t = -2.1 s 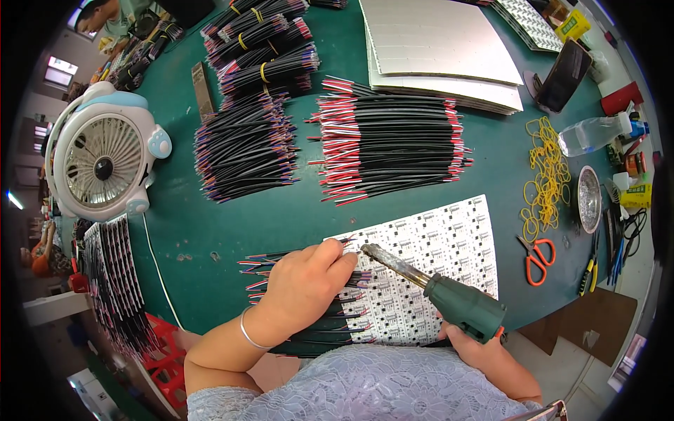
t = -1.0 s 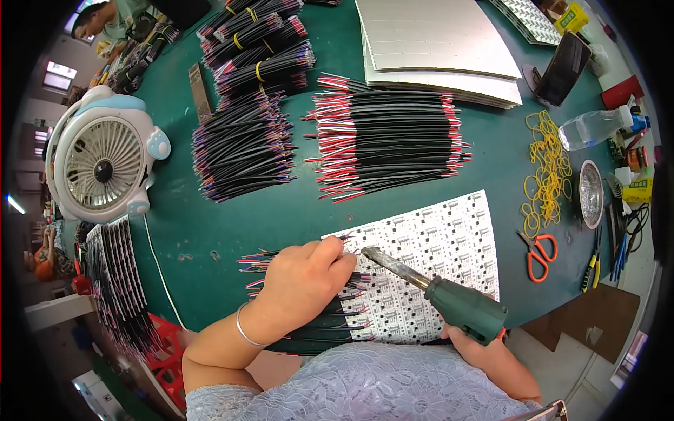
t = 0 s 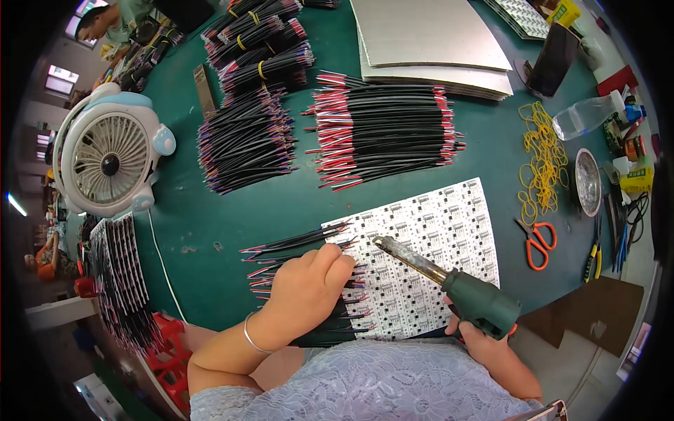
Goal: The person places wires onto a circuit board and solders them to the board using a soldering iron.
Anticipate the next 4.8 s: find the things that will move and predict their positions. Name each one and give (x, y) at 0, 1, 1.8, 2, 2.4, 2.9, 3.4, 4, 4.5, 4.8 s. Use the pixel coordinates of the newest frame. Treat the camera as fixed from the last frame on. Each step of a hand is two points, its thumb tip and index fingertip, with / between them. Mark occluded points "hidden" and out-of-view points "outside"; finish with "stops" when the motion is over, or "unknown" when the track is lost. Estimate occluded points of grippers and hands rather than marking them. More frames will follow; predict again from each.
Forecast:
green soldering gun: (463, 290) (444, 300) (441, 305) (482, 295) (508, 259) (472, 304) (461, 316) (447, 313) stops
handful of purple-tipped black wires: (309, 281) (310, 283) (313, 286) (314, 285) (320, 307) (309, 293) (311, 301) stops
left hand: (336, 281)/(347, 262) (341, 274)/(353, 258) (344, 277)/(355, 263) (343, 278)/(354, 262) (346, 303)/(355, 281) (341, 289)/(349, 270) (338, 295)/(354, 277) stops
right hand: (456, 324)/(454, 292) (441, 332)/(444, 310) (439, 338)/(443, 317) (464, 332)/(463, 298) (501, 295)/(490, 260) (461, 339)/(455, 305) (448, 344)/(447, 323) (440, 340)/(440, 325) (448, 338)/(444, 322) (448, 338)/(444, 321)

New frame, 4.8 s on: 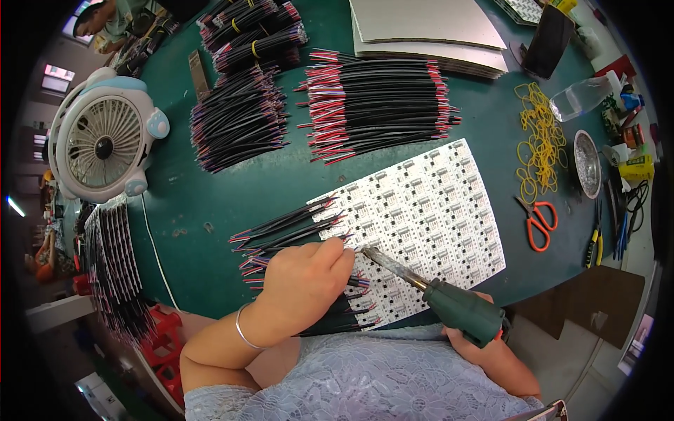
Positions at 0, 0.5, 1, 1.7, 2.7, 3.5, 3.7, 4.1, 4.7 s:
green soldering gun: (447, 299) (474, 295) (465, 301) (453, 302) (457, 309) (477, 311) (489, 305) (471, 316) (454, 314)
handful of purple-tipped black wires: (305, 277) (306, 283) (309, 289) (314, 289) (314, 291) (316, 292) (315, 294) (316, 306) (315, 305)
left hand: (335, 275)/(349, 257) (337, 280)/(348, 267) (341, 276)/(346, 266) (343, 286)/(355, 270) (344, 283)/(353, 270) (344, 288)/(350, 278) (344, 289)/(357, 276) (346, 297)/(359, 284) (345, 295)/(360, 285)
right hand: (448, 322)/(443, 304) (455, 325)/(453, 305) (452, 332)/(453, 310) (447, 330)/(448, 306) (451, 334)/(451, 309) (454, 336)/(459, 311) (471, 330)/(472, 311) (455, 343)/(456, 326) (446, 344)/(448, 324)

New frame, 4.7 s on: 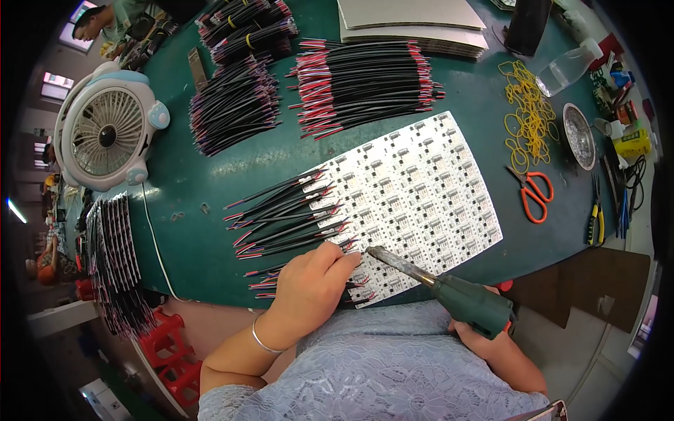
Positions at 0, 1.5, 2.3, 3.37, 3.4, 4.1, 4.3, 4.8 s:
green soldering gun: (454, 293) (456, 302) (475, 304) (473, 306) (474, 305) (458, 306) (456, 306) (529, 211)
left hand: (339, 271)/(354, 260) (341, 275)/(357, 264) (350, 281)/(351, 271) (353, 281)/(359, 277) (353, 280)/(359, 276) (358, 281)/(360, 277) stops
right hand: (447, 325)/(448, 303) (448, 328)/(451, 307) (463, 332)/(462, 313) (459, 337)/(456, 321) (460, 336)/(458, 320) (451, 338)/(453, 318) (451, 336)/(453, 318) (522, 240)/(511, 210)

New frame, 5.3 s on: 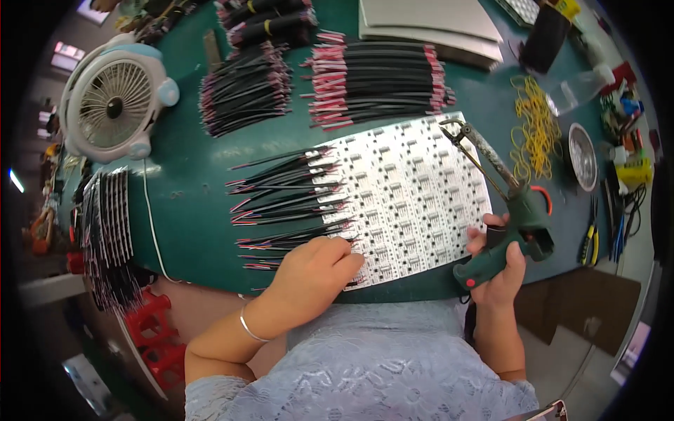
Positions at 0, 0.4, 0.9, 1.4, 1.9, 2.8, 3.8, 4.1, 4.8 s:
green soldering gun: (524, 213) (467, 312) (456, 309) (497, 267) (499, 264) (474, 326) (446, 321) (455, 321) (446, 323)
few purple-tipped black wires: hidden hidden hidden hidden (252, 91) (323, 292) stops
left hand: (348, 274)/(359, 264) (347, 278)/(360, 267) (348, 275)/(360, 264) (348, 265)/(352, 256) (271, 94)/(269, 87) (346, 289)/(363, 282) stops
right hand: (516, 246)/(503, 214) (446, 339)/(449, 321) (444, 336)/(446, 318) (484, 295)/(482, 266) (486, 293)/(485, 265) (454, 346)/(450, 338) (439, 340)/(442, 325) (439, 344)/(444, 327) (437, 348)/(442, 330)

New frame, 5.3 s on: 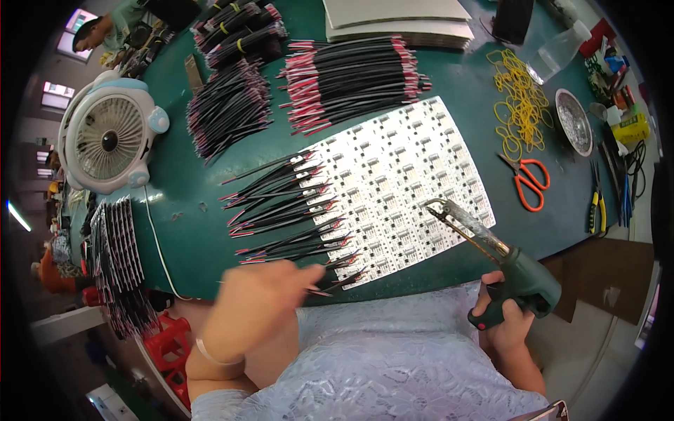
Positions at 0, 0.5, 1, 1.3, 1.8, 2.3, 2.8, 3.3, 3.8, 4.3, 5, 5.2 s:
green soldering gun: (519, 270) (538, 199) (543, 204) (545, 204) (547, 194) (527, 172) (523, 173) (521, 177) (518, 164) (515, 164) (465, 193) (459, 196)
few purple-tipped black wires: (274, 286) (229, 99) hidden hidden hidden hidden hidden hidden hidden hidden hidden hidden
handful of red-tipped black wires: hidden hidden (348, 54) (343, 39) (203, 71) (255, 95) (268, 152) (182, 165) (239, 140) (273, 145) (293, 175) (291, 180)
left hand: (294, 287)/(309, 269) (245, 94)/(237, 72) (368, 68)/(375, 55) (371, 42)/(366, 35) (172, 46)/(180, 40) (275, 88)/(271, 84) (284, 151)/(281, 132) (169, 145)/(170, 134) (260, 116)/(265, 105) (306, 143)/(310, 115) (327, 173)/(333, 161) (325, 176)/(336, 161)
right hand: (509, 306)/(503, 266) (537, 231)/(524, 206) (542, 233)/(530, 208) (542, 233)/(529, 209) (544, 221)/(531, 197) (524, 202)/(510, 176) (520, 207)/(505, 179) (519, 210)/(504, 181) (515, 199)/(497, 172) (509, 203)/(497, 170) (457, 234)/(448, 202) (452, 232)/(447, 203)

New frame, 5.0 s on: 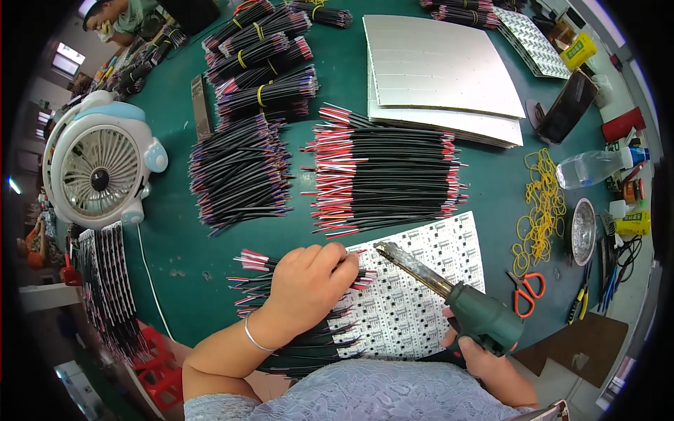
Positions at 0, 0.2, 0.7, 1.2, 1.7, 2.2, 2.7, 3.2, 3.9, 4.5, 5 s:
green soldering gun: (469, 306) (463, 307) (454, 304) (456, 306) (456, 303) (456, 302) (462, 306) (452, 308) (454, 312) stops
right hand: (453, 342)/(452, 312) (449, 339)/(450, 311) (438, 338)/(440, 317) (439, 340)/(441, 322) (441, 340)/(443, 319) (442, 337)/(445, 314) (449, 337)/(448, 314) (438, 341)/(442, 321) stops

